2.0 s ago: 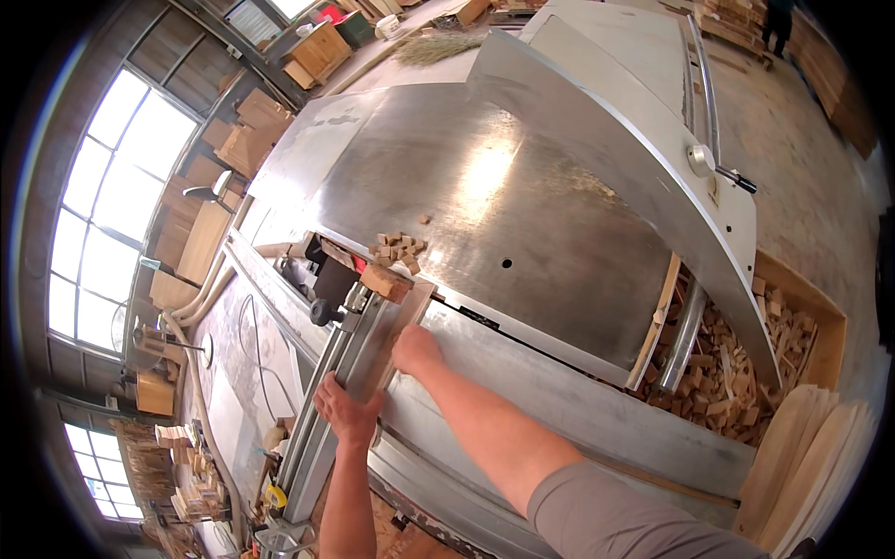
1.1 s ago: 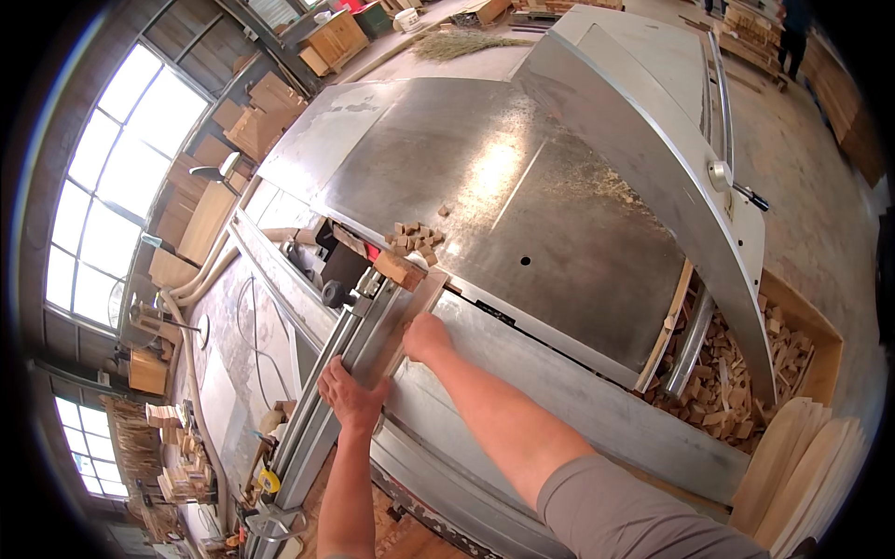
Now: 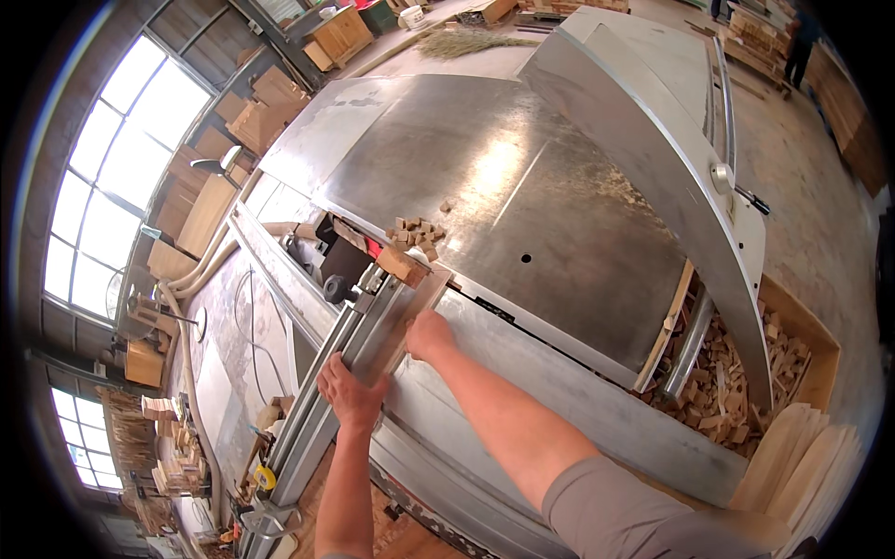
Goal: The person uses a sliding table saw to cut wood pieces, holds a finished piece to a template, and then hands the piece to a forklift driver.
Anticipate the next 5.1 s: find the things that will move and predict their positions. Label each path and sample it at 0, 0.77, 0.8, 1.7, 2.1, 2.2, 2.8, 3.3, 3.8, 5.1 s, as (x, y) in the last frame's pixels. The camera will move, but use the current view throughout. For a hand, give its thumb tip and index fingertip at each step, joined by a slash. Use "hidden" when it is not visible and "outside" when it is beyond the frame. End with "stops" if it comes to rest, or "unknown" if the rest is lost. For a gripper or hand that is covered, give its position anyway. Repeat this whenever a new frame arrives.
left hand: (380, 378)/(337, 354) (371, 397)/(340, 355) (369, 398)/(340, 355) (379, 396)/(341, 358) (379, 396)/(341, 358) (378, 396)/(341, 358) (378, 396)/(341, 359) (379, 396)/(340, 358) (373, 391)/(336, 354) (371, 383)/(334, 347)

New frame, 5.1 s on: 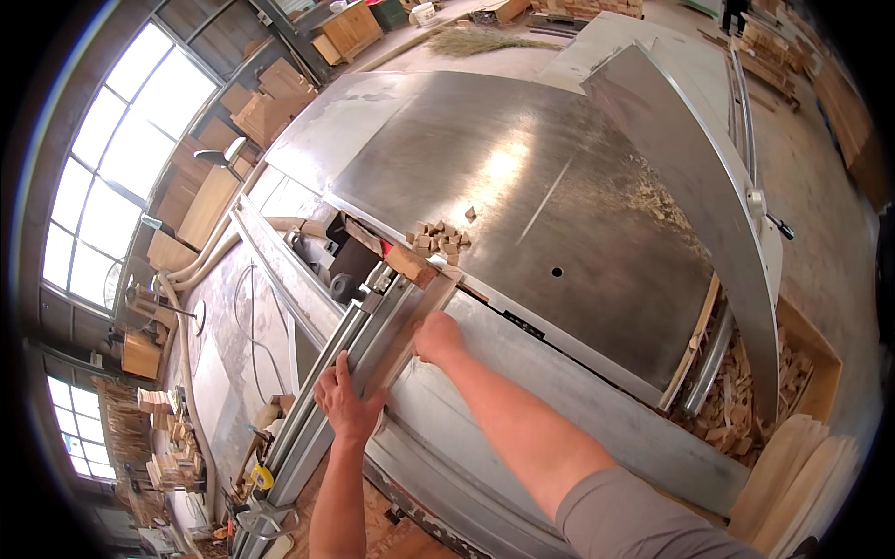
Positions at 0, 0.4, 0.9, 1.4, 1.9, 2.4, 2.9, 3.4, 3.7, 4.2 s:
curved wooden piece with white paper on one face: (413, 331) (408, 327) (414, 333) (428, 343) (428, 346) (426, 347) (427, 347) (427, 348) (426, 344) (412, 337)
saw's metal sliding table with crosscut fence: (459, 408) (453, 404) (458, 407) (476, 421) (478, 427) (478, 429) (478, 426) (478, 428) (476, 425) (460, 412)
left hand: (378, 393)/(340, 354) (376, 387)/(339, 349) (386, 391)/(347, 354) (395, 405)/(355, 368) stops
right hand: (415, 325)/(423, 339) (415, 317)/(422, 333) (424, 322)/(431, 336) (434, 332)/(441, 351) (434, 334)/(443, 355) (432, 340)/(442, 350) (435, 335)/(442, 354) (431, 341)/(440, 354) (430, 336)/(437, 348) (419, 327)/(428, 343)

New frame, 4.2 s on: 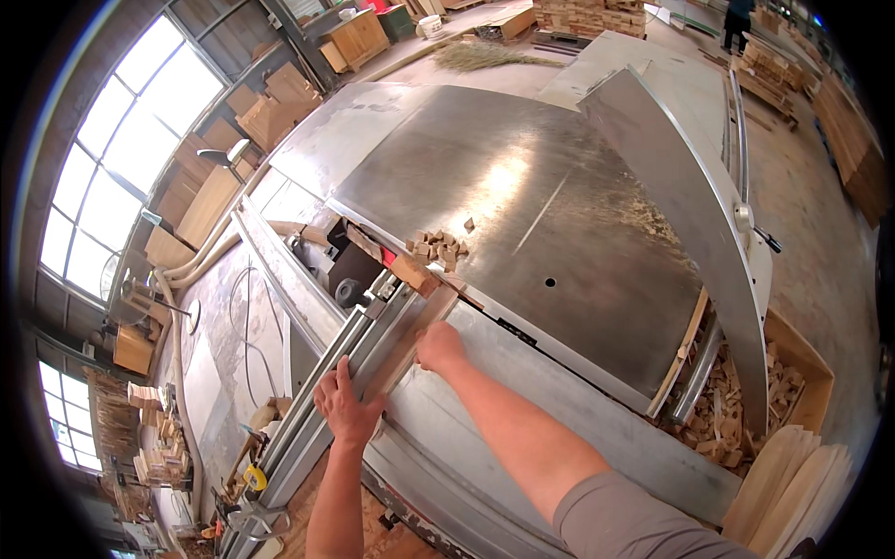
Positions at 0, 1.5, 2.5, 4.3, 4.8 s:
curved wooden piece with white paper on one face: (410, 341) (428, 346) outside outside outside
saw's metal sliding table with crosscut fence: (454, 415) (474, 421) (513, 464) stops
left hand: (378, 397)/(343, 358) (391, 406)/(355, 367) outside outside outside
right hand: (417, 332)/(424, 348) (432, 339)/(441, 353) outside (558, 534)/(559, 539) outside

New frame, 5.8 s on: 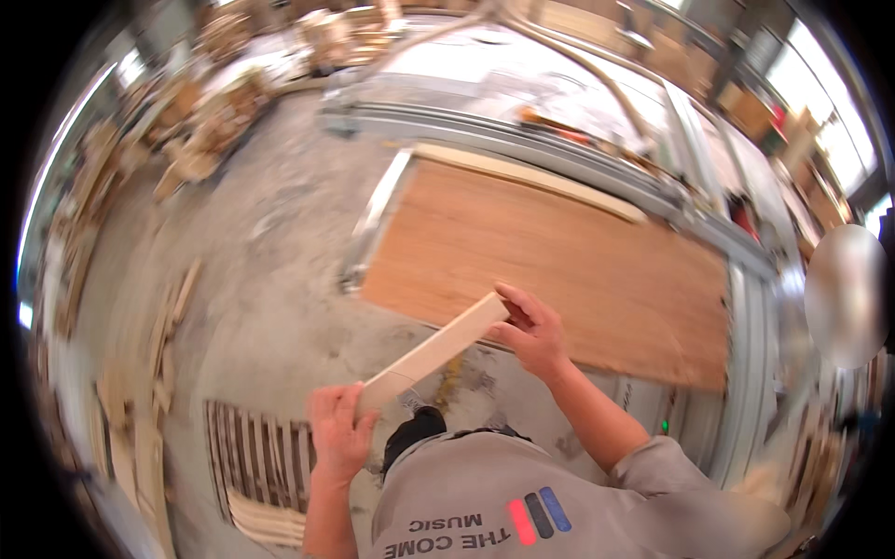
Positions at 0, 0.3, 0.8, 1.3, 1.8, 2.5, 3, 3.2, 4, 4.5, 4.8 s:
curved wooden piece with white paper on one face: (427, 356) (329, 361) (221, 346) (169, 255) (142, 212) (115, 211) (115, 202) (111, 201) (94, 205) (92, 198) (84, 202)
left hand: (377, 413)/(360, 384) (315, 421)/(296, 405) (237, 398)/(230, 392) (176, 303)/(180, 306) (134, 247)/(129, 247) (112, 230)/(107, 235) (108, 215)/(105, 220) (104, 213)/(102, 217) (90, 218)/(89, 220) (85, 206)/(83, 206) (82, 210)/(82, 215)
right hand: (491, 326)/(499, 284) (361, 309)/(357, 283) (213, 300)/(207, 290) (166, 210)/(166, 211) (158, 176)/(160, 176) (126, 186)/(127, 187) (125, 182)/(127, 183) (122, 181)/(123, 182) (100, 188)/(102, 188) (103, 186)/(103, 187) (90, 189)/(90, 190)

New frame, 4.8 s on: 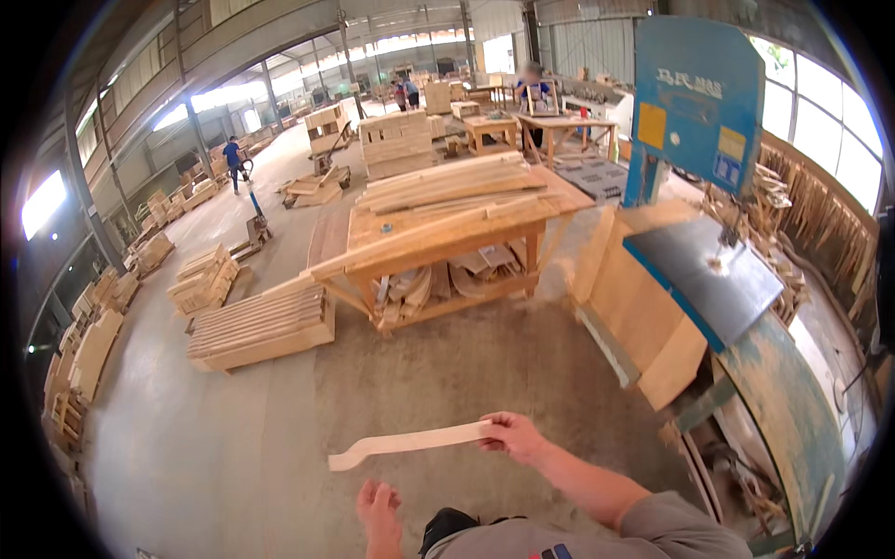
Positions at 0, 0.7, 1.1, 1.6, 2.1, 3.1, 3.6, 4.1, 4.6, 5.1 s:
curved wooden piece with white paper on one face: (413, 440) (455, 284) (470, 250) (514, 231) (513, 223) (505, 224) (509, 219) (511, 227) (516, 229) (517, 231)
left hand: (385, 485)/(371, 477) (446, 287)/(448, 289) (461, 253)/(463, 256) (507, 229)/(510, 232) (513, 226)/(509, 220) (527, 227)/(523, 228) (517, 216)/(515, 213) (515, 223)/(513, 223) stops
right hand: (484, 426)/(480, 422) (506, 288)/(505, 287) (511, 243)/(511, 245) (548, 225)/(551, 226) (541, 217)/(543, 215) (532, 217)/(526, 214) (536, 218)/(529, 212) (538, 223)/(530, 218) (548, 222)/(541, 218) (549, 224)/(545, 221)

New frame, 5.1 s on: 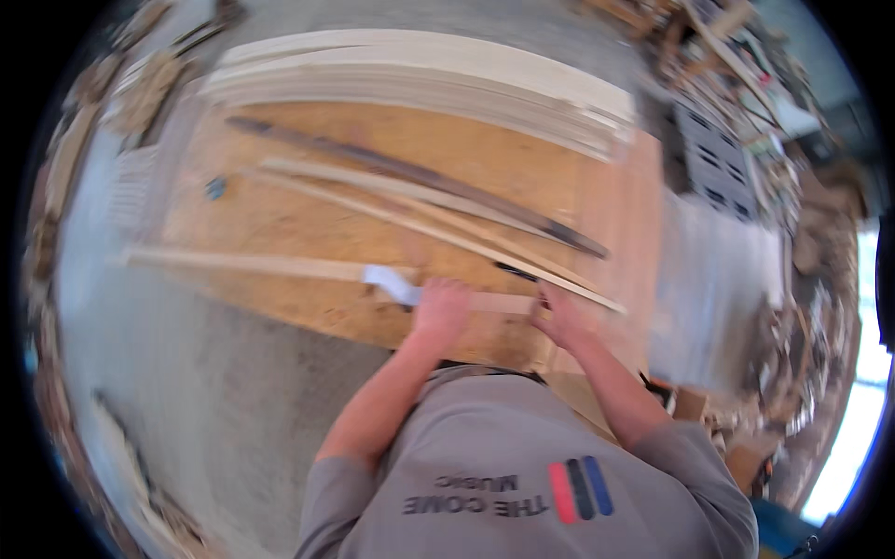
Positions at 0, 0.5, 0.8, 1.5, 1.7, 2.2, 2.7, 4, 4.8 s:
curved wooden piece with white paper on one face: (452, 298) (447, 298) (452, 298) (462, 300) (460, 302) (461, 311) (460, 318) (464, 298) (447, 305)
left hand: (463, 302)/(463, 297) (456, 301)/(456, 299) (464, 300)/(467, 297) (471, 303)/(473, 300) (471, 305)/(473, 300) (469, 315)/(473, 303) (468, 319)/(473, 305) (470, 310)/(478, 294) (373, 291)/(378, 273)
right hand: (533, 318)/(537, 294) (527, 315)/(531, 310) (535, 311)/(535, 309) (544, 310)/(543, 312) (544, 314)/(544, 314) (546, 323)/(548, 321) (547, 330)/(546, 328) (539, 317)/(536, 296) (535, 326)/(535, 308)

